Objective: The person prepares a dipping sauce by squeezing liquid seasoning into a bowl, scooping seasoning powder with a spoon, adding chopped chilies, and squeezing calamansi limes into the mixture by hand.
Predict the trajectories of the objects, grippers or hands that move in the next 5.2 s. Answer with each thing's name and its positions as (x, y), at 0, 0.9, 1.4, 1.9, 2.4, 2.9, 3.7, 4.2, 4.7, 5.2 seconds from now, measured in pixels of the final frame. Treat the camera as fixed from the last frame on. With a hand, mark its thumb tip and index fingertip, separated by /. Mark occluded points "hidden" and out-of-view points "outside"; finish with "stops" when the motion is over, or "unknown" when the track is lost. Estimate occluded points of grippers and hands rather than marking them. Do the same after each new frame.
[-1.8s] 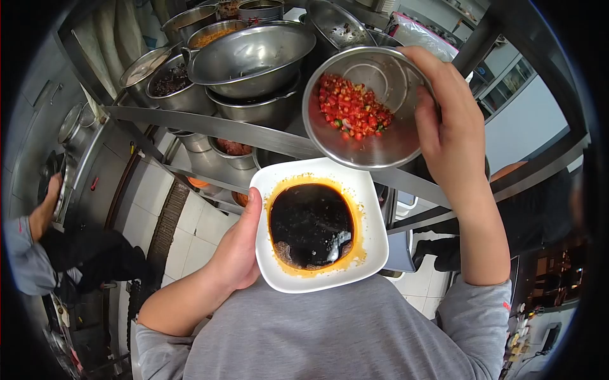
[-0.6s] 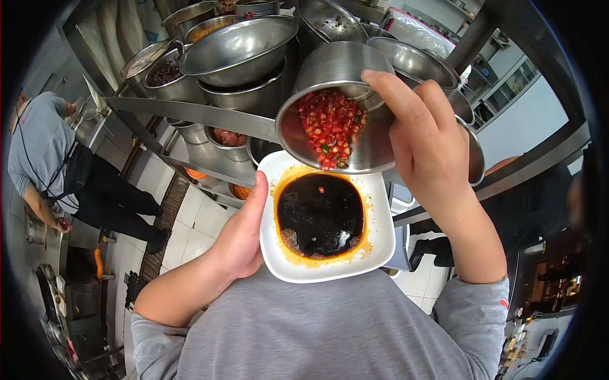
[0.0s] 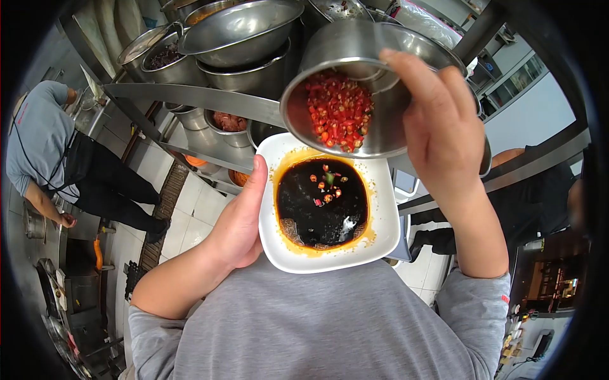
white square sauce bowl: (327, 204) (320, 204) (317, 204) (315, 203) (313, 201) (314, 204) (317, 204) (320, 203) (330, 211) (366, 206)
steel bowl of chopped chilies: (349, 103) (356, 92) (354, 82) (353, 72) (349, 84) (342, 99) (354, 101) (354, 78) (371, 85) hidden
right hand: (425, 109)/(398, 57) (433, 91)/(404, 40) (419, 64)/(398, 22) (406, 52)/(389, 15) (425, 75)/(386, 24) (423, 107)/(377, 43) (429, 109)/(386, 53) (394, 65)/(383, 39) (434, 203)/(442, 197) (380, 340)/(391, 331)

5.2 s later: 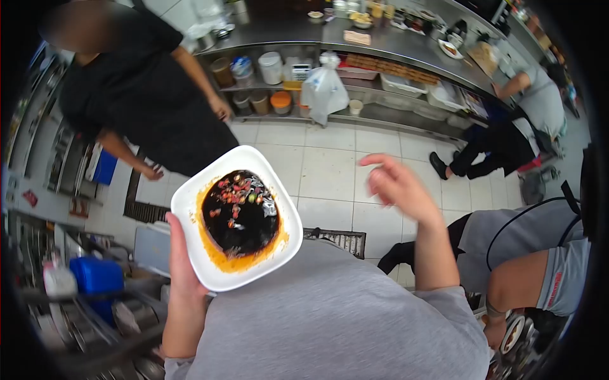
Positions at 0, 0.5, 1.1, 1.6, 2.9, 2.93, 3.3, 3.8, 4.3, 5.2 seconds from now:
white square sauce bowl: (238, 218) (294, 112) (306, 30) (292, 21) stops
handful of green calamansi limes: hidden hidden hidden hidden outside outside (271, 11) (281, 5) (296, 5) (291, 0)
left hand: (169, 212)/(215, 194) (254, 89)/(284, 98) (261, 22)/(263, 25) outside outside outside (283, 6)/(286, 10) (280, 3)/(284, 6) (290, 3)/(294, 5) outside
right hand: (373, 175)/(362, 165) (321, 125)/(324, 112) (325, 35)/(324, 33) (303, 26)/(306, 27) (296, 7)/(299, 5) (291, 3)/(295, 0) (282, 9)/(282, 4) outside/(300, 0) (294, 3)/(295, 2) (295, 4)/outside

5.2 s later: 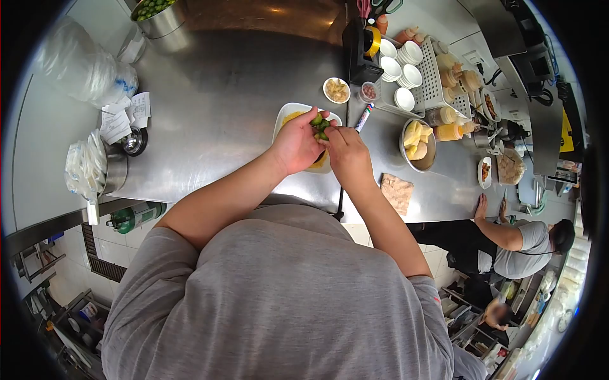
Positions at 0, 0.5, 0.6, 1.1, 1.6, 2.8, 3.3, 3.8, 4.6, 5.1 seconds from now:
handful of green calamansi limes: (321, 127) (319, 124) (320, 123) (324, 125) (319, 121) (320, 129) (319, 126) (313, 130) (310, 128) (304, 121)
left hand: (314, 107)/(327, 116) (315, 107)/(328, 116) (314, 108)/(328, 116) (317, 105)/(334, 110) (315, 105)/(336, 110) (314, 106)/(339, 113) (315, 103)/(344, 110) (314, 108)/(339, 114) (310, 106)/(332, 110) (307, 100)/(328, 104)
right hand: (328, 144)/(328, 132) (316, 138)/(324, 136) (319, 136)/(326, 133) (338, 136)/(330, 118) (326, 133)/(329, 132) (336, 136)/(340, 117) (347, 134)/(344, 113) (332, 137)/(332, 125) (329, 129)/(329, 121) (319, 127)/(323, 119)

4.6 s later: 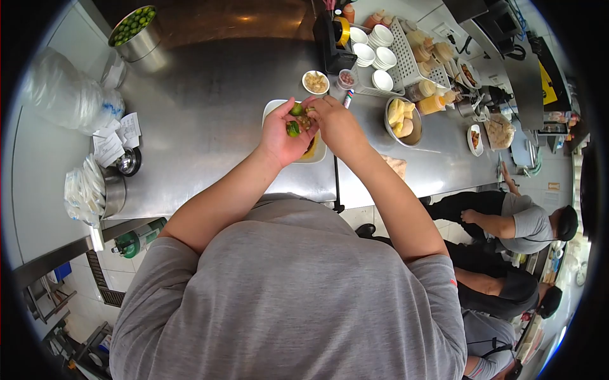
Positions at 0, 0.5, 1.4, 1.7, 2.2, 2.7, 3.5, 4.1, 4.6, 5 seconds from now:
left hand: (292, 98)/(313, 99) (288, 93)/(308, 94) (288, 92)/(314, 101) (300, 102)/(311, 101) (304, 112)/(314, 101) (302, 111)/(315, 102) (298, 109)/(309, 104) (298, 107)/(306, 104) (294, 114)/(307, 106) (291, 116)/(301, 109)
right hand: (313, 116)/(312, 109) (304, 116)/(306, 109) (302, 116)/(305, 101) (326, 105)/(314, 88) (321, 121)/(317, 104) (317, 124)/(315, 113) (312, 110)/(315, 108) (307, 111)/(309, 111) (307, 121)/(304, 115) (304, 120)/(304, 114)

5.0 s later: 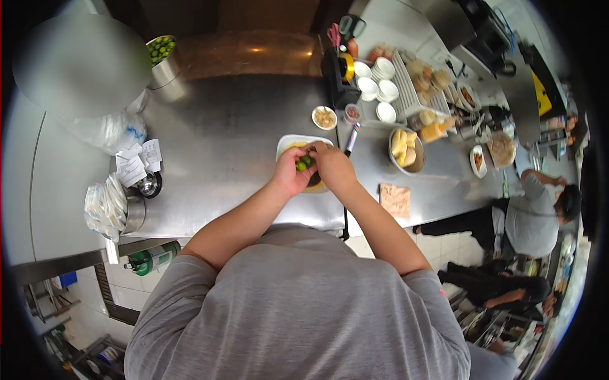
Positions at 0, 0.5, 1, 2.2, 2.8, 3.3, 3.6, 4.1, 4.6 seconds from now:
pair of green calamansi limes: hidden hidden hidden hidden (193, 42) (349, 177) (344, 178) (347, 177) (342, 168)
left hand: (303, 150)/(312, 144) (323, 149)/(322, 159) (331, 153)/(325, 168) (343, 160)/(340, 167) (324, 139)/(323, 150) (321, 131)/(318, 143) (314, 137)/(309, 150) (309, 134)/(305, 148) (307, 137)/(304, 151)
right hand: (314, 154)/(314, 149) (239, 94)/(237, 86) (165, 40)/(168, 39) (156, 48)/(150, 50) (193, 38)/(188, 42) (347, 176)/(341, 171) (341, 179)/(335, 172) (343, 179)/(339, 173) (344, 172)/(338, 160)

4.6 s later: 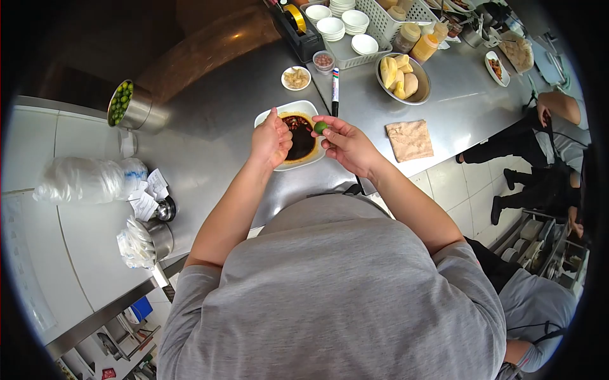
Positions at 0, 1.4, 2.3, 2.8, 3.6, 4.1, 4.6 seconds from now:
pair of green calamansi limes: (321, 127) hidden hidden (293, 163) (309, 142) hidden hidden
left hand: (274, 109)/(275, 126) (265, 340)/(266, 340) outside/(293, 379) (223, 252)/(225, 242) (297, 142)/(307, 133) (291, 122)/(298, 119) (277, 115)/(289, 112)
right hand: (323, 132)/(313, 120) (275, 189)/(268, 180) (281, 204)/(280, 204) (300, 166)/(283, 153) (313, 149)/(304, 132) (297, 139)/(290, 128) (282, 131)/(276, 124)

